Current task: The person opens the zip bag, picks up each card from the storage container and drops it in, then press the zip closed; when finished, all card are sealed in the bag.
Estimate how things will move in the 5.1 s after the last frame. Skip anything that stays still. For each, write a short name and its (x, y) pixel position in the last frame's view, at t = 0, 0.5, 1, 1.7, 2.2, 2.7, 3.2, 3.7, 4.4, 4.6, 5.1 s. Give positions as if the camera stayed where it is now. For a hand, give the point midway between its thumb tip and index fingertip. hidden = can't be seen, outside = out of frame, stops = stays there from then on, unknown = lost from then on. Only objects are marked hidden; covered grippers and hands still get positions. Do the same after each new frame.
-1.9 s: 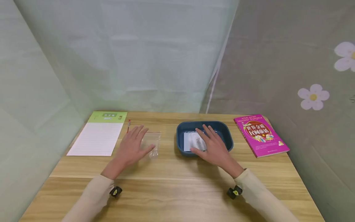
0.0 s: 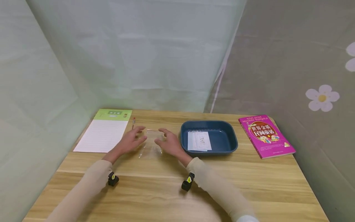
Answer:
clear plastic zip bag: (151, 144) (151, 144) (152, 144) (153, 146) (151, 145) (161, 143) (175, 146) (188, 153) (192, 162) (192, 164) (194, 166)
left hand: (139, 132) (140, 132) (142, 134) (138, 131) (138, 128) (146, 129) (162, 135) (174, 144) (180, 152) (181, 153) (184, 155)
right hand: (151, 134) (154, 133) (155, 134) (156, 132) (153, 131) (162, 129) (176, 134) (190, 143) (192, 156) (193, 160) (195, 163)

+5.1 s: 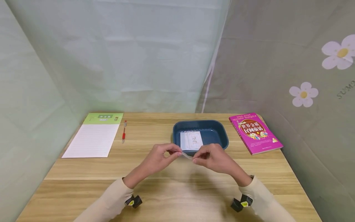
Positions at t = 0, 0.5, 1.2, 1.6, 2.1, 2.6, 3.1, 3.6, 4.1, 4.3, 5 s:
left hand: (176, 155) (174, 152) (180, 158) (181, 158) (179, 159) (179, 162) (178, 162) (176, 164) (172, 166) (173, 159) (176, 160)

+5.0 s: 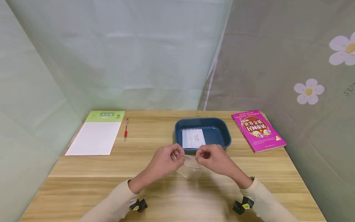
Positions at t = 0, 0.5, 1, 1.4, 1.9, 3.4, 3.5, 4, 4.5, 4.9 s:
clear plastic zip bag: (190, 168) (193, 171) (193, 170) (192, 169) (191, 168) (187, 162) stops
left hand: (178, 158) (179, 165) (181, 165) (178, 161) (178, 158) (175, 150) stops
right hand: (191, 160) (190, 157) (188, 155) (189, 153) (188, 153) (195, 133) (194, 133) (193, 135) (194, 132) (196, 131)

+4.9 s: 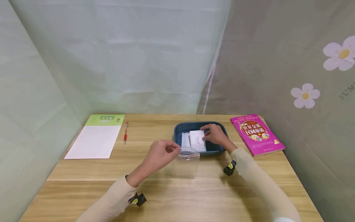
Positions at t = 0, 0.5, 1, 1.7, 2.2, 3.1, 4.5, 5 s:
white paper card with a drawing: (197, 141) (198, 140) (199, 137) (201, 132) (200, 127) (192, 129) (191, 137) (190, 138)
left hand: (174, 151) (173, 150) (173, 149) (173, 147) (172, 146) stops
right hand: (195, 134) (197, 133) (199, 130) (201, 126) (202, 121) (196, 123) (194, 130) (193, 133)

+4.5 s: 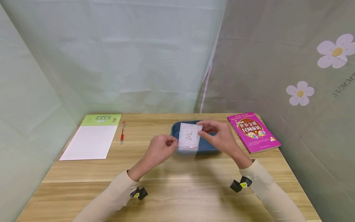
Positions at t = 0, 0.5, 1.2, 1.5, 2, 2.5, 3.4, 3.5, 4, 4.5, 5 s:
white paper card with a drawing: (190, 136) (188, 137) (187, 145) (186, 147) (182, 157) stops
right hand: (192, 129) (191, 132) (189, 138) (188, 140) (189, 139) (190, 132) (188, 133) (188, 133) stops

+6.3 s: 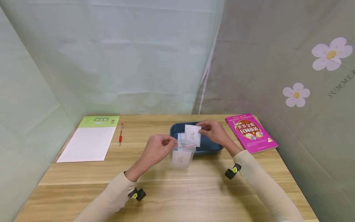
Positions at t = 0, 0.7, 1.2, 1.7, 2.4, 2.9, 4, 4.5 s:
white paper card with a drawing: (192, 136) (192, 128) (191, 125) (189, 130) (188, 136) (186, 142) (182, 155) (182, 155)
right hand: (192, 128) (194, 121) (195, 119) (193, 123) (191, 129) (188, 135) stops

